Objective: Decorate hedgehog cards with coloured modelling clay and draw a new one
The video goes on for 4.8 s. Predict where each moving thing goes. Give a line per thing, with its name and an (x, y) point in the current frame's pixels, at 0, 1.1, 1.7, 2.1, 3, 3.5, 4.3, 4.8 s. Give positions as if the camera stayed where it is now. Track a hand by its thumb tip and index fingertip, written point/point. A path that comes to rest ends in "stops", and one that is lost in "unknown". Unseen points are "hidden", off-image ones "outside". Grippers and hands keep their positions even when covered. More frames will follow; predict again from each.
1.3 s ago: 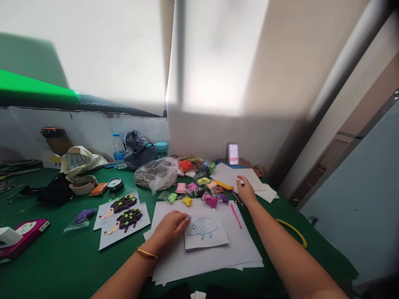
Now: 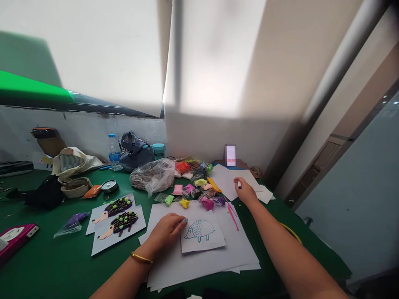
white marker pen with dark blue end: (239, 184) (237, 192) (240, 190) (234, 199) (217, 228) stops
right hand: (234, 186)/(232, 183) (234, 190)/(232, 192) (236, 190)/(233, 192) unknown

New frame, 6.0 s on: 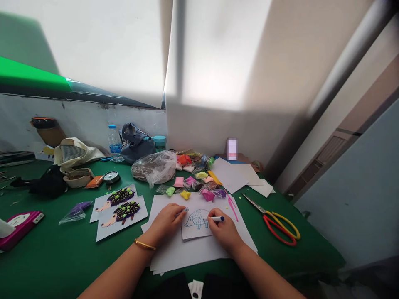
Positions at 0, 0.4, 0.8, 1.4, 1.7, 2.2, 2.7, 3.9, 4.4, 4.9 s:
right hand: (210, 218)/(210, 220) (210, 217)/(209, 219) (210, 215)/(209, 218) (210, 215)/(209, 216) (210, 215)/(207, 215) (209, 214)/(207, 213) (212, 212)/(210, 213) (214, 214)/(212, 217) stops

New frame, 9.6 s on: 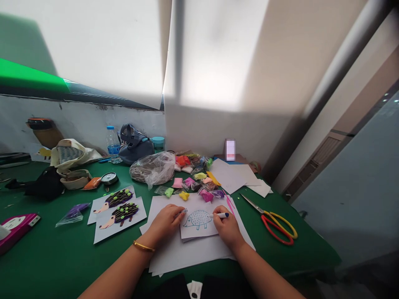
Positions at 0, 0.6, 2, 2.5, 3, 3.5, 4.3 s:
white marker pen with dark blue end: (219, 216) (221, 216) (219, 215) (221, 215) (225, 214) (219, 214) (207, 216)
left hand: (185, 213)/(186, 215) (185, 213)/(186, 215) (186, 213)/(186, 215) (185, 213)/(186, 215) (185, 213)/(186, 214) (184, 215)/(188, 211) (188, 221)/(186, 227)
right hand: (216, 214)/(215, 218) (218, 215)/(216, 219) (215, 213)/(214, 216) (218, 214)/(217, 218) (221, 211)/(219, 215) (215, 213)/(213, 210) (206, 211)/(203, 215)

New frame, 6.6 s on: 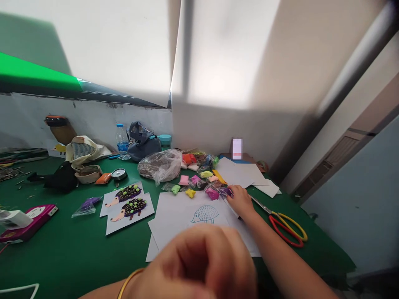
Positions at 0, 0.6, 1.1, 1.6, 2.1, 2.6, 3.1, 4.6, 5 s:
small bag of purple clay: (227, 192) (226, 192) (223, 195) (209, 204) (210, 209) (209, 215) (209, 217) (208, 215) (233, 195)
left hand: (197, 249)/(198, 254) (192, 200)/(189, 206) (194, 203)/(191, 210) (199, 208)/(199, 202) (203, 210)/(202, 207) (199, 209)/(196, 206) (204, 211)/(201, 209) (207, 218)/(208, 219) (188, 203)/(191, 197)
right hand: (229, 195)/(228, 188) (230, 195)/(225, 187) (221, 199)/(220, 191) (206, 210)/(206, 202) (206, 213)/(206, 207) (204, 220)/(207, 208) (207, 220)/(205, 214) (209, 216)/(205, 214) (234, 198)/(231, 189)

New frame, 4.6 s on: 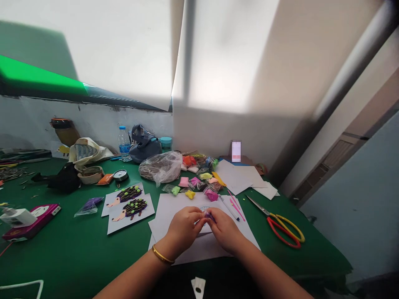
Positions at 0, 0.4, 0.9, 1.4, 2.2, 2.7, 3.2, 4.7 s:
small bag of purple clay: (207, 215) (232, 196) (234, 196) (238, 195) stops
small bag of peach clay: (213, 180) (213, 180) (212, 180) (207, 192) (206, 212) stops
left hand: (206, 218)/(207, 219) (188, 203)/(191, 198) (188, 206)/(192, 205) (195, 203)/(193, 194) (198, 211)/(195, 214) (197, 211)/(198, 209) stops
right hand: (208, 216)/(204, 215) (233, 200)/(230, 191) (213, 182)/(214, 181) (210, 193)/(209, 190) (205, 214)/(204, 204) (203, 216)/(202, 207) (206, 214)/(204, 209) (210, 212)/(207, 205)

